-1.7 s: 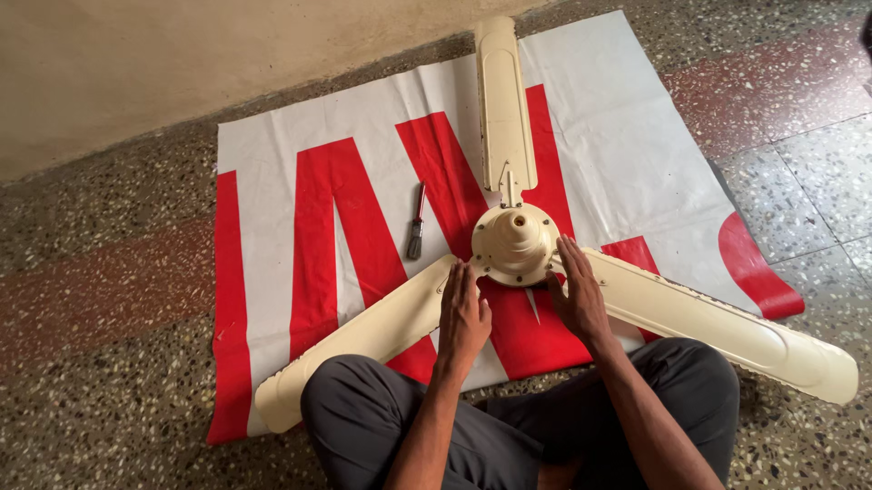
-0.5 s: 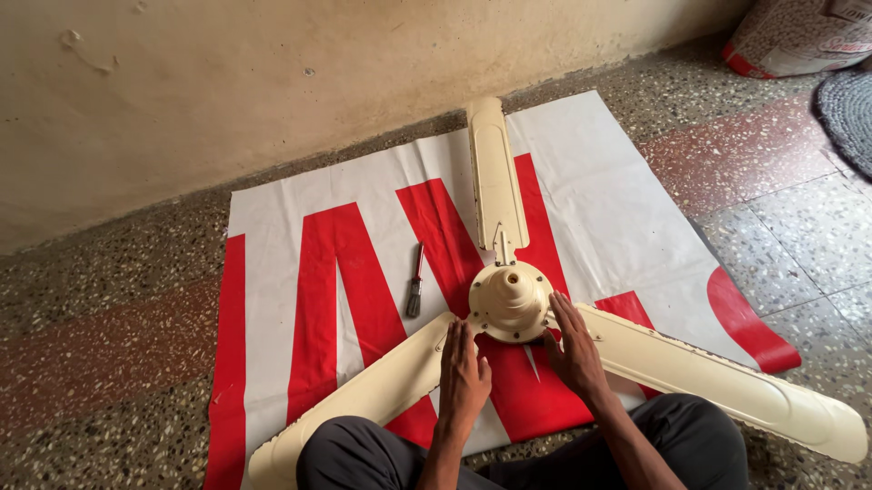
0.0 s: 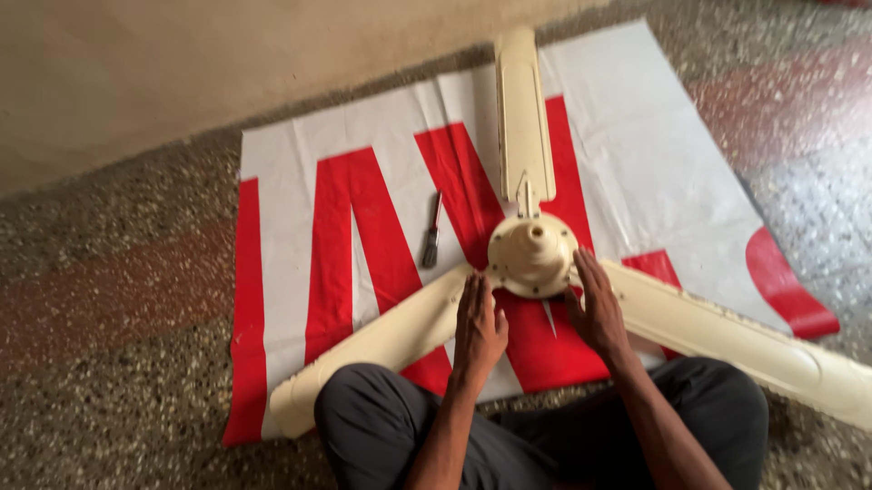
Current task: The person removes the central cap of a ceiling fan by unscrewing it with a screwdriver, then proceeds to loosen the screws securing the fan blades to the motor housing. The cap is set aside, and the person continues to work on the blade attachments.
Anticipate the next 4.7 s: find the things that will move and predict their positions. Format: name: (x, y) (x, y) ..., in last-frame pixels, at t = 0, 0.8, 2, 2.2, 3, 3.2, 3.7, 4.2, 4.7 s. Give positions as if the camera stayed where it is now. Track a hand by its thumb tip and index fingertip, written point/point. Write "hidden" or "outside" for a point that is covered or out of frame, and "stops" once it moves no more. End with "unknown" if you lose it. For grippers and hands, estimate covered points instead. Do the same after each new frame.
left hand: (499, 309)/(482, 274) (496, 310)/(480, 274) (496, 311)/(479, 274) (498, 312)/(480, 274) (528, 265)/(515, 218) (532, 264)/(517, 217) (538, 262)/(522, 221) (533, 269)/(516, 218) (539, 278)/(509, 220)
right hand: (566, 289)/(577, 249) (566, 280)/(567, 256) (516, 242)/(533, 220) (522, 244)/(524, 218) (519, 250)/(538, 219) (521, 249)/(534, 222) (527, 250)/(521, 220) (512, 259)/(530, 219) (515, 259)/(532, 218)

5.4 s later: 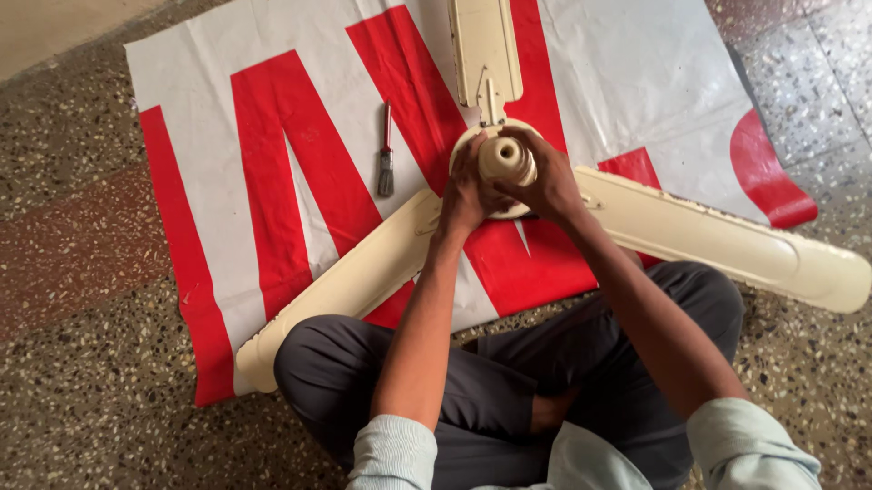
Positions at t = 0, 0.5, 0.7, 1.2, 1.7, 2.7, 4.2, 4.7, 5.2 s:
black-handled screwdriver: hidden (529, 216) (529, 216) (529, 216) (540, 212) (563, 202) (568, 204) stops
right hand: (491, 184)/(504, 129) (546, 149)/(544, 128) (542, 175)/(555, 144) (532, 195)/(534, 161) (523, 249)/(532, 209) (546, 199)/(555, 192) (557, 196)/(559, 196) (554, 194)/(556, 199) (553, 195)/(556, 203)

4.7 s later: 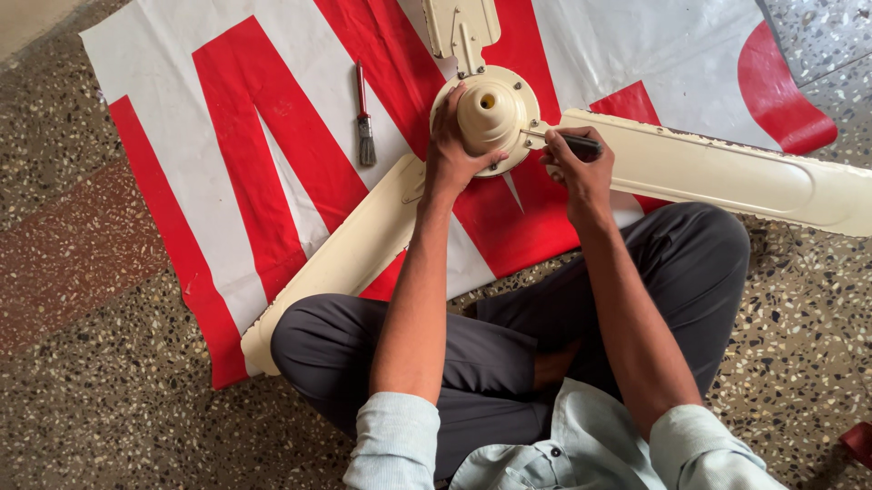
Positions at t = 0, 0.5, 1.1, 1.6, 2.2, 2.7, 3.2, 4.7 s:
black-handled screwdriver: (570, 142) (571, 145) (524, 221) (517, 203) stops
right hand: (553, 134)/(557, 139) (552, 136)/(557, 143) (536, 208)/(539, 189) (531, 132)/(518, 133) (521, 128)/(520, 137) (520, 129)/(519, 137) (493, 147)/(518, 86) (497, 149)/(502, 73)

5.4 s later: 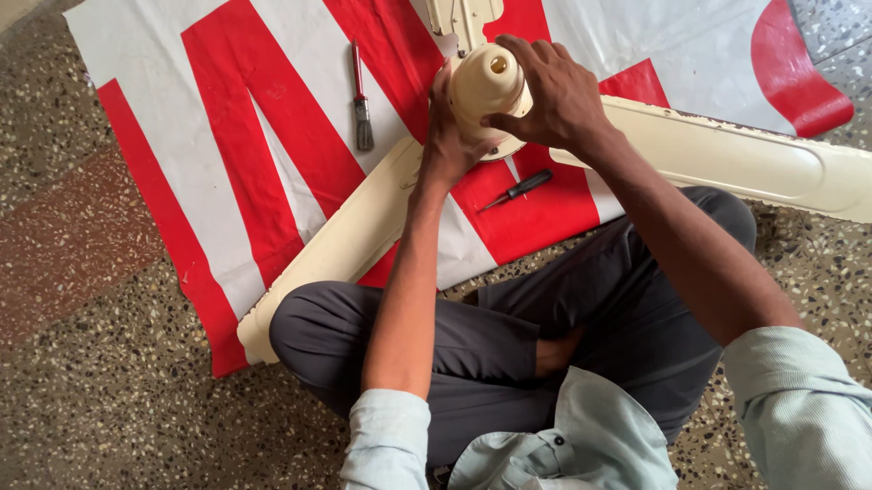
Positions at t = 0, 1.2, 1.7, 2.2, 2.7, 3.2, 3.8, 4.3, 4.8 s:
cream conical fan cap: (490, 87) (643, 47) (739, 17) (693, 32) outside outside outside stops
left hand: (504, 143)/(444, 67) (438, 180)/(413, 154) (442, 177)/(418, 150) (443, 176)/(425, 152) (444, 168)/(427, 141) (448, 160)/(428, 129) (448, 168)/(432, 140) (422, 199)/(409, 183) (436, 195)/(419, 176)
right hand: (489, 125)/(503, 37) (628, 82)/(675, 6) (776, 20)/(726, 22) (753, 22)/(664, 36) outside outside (592, 72)/(608, 31) (540, 211)/(523, 190) (536, 206)/(526, 187)

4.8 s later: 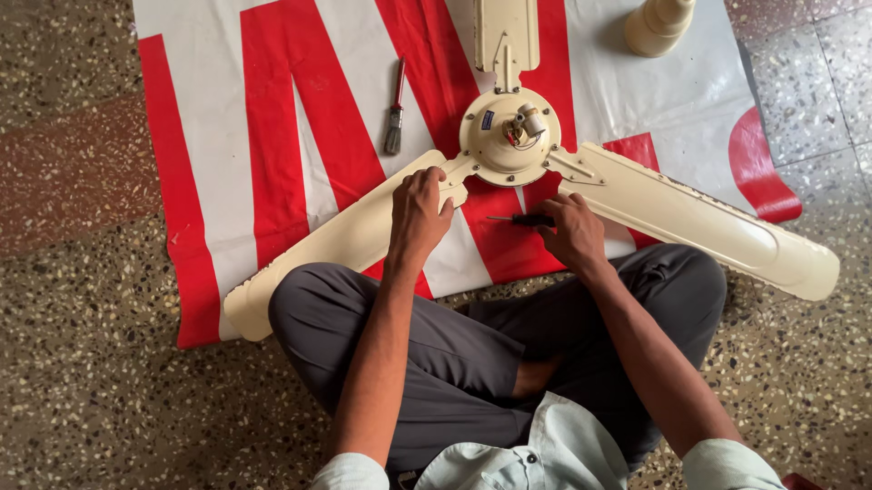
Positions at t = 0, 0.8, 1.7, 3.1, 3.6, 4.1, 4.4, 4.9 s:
black-handled screwdriver: (526, 219) (549, 186) (552, 183) (616, 157) (608, 133) (596, 128) (590, 128) (587, 130)
left hand: (451, 200)/(441, 178) (435, 220)/(408, 163) (426, 213)/(409, 159) (480, 194)/(477, 164) (552, 193)/(554, 172) (568, 155)/(564, 142) (579, 147)/(576, 124) (572, 150)/(576, 131)
right hand: (538, 231)/(533, 212) (557, 195)/(559, 176) (561, 192)/(562, 174) (621, 153)/(638, 148) (607, 130)/(629, 116) (599, 125)/(617, 108) stops

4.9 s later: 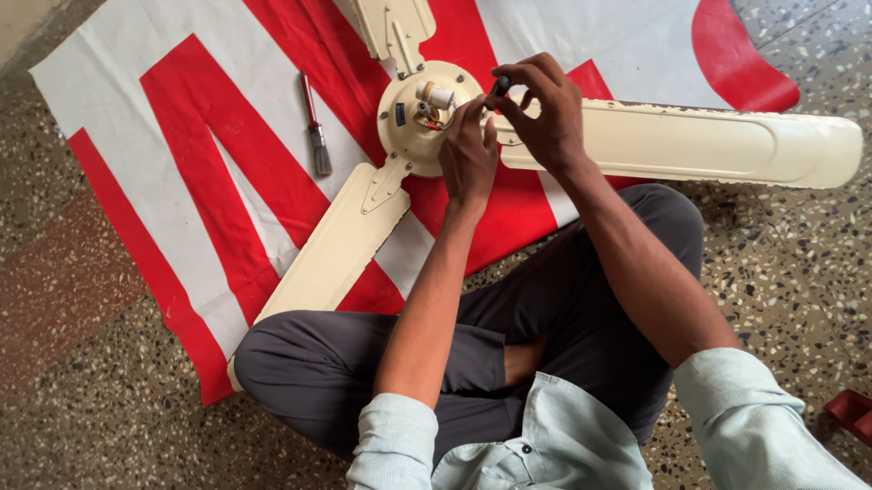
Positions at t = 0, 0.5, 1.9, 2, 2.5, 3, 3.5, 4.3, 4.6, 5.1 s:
left hand: (489, 118)/(484, 96) (417, 112)/(423, 90) (434, 104)/(417, 105) (434, 105)/(416, 104) (500, 142)/(488, 112) (482, 129)/(476, 104) (484, 126)/(475, 98) (483, 123)/(477, 104) (496, 124)/(487, 89) (500, 106)/(491, 103)
right hand: (490, 98)/(495, 72) (499, 91)/(506, 67) (497, 95)/(509, 71) (497, 95)/(509, 70) (501, 93)/(513, 69) (489, 100)/(501, 76) (489, 101)/(494, 78) (485, 106)/(490, 82) stops

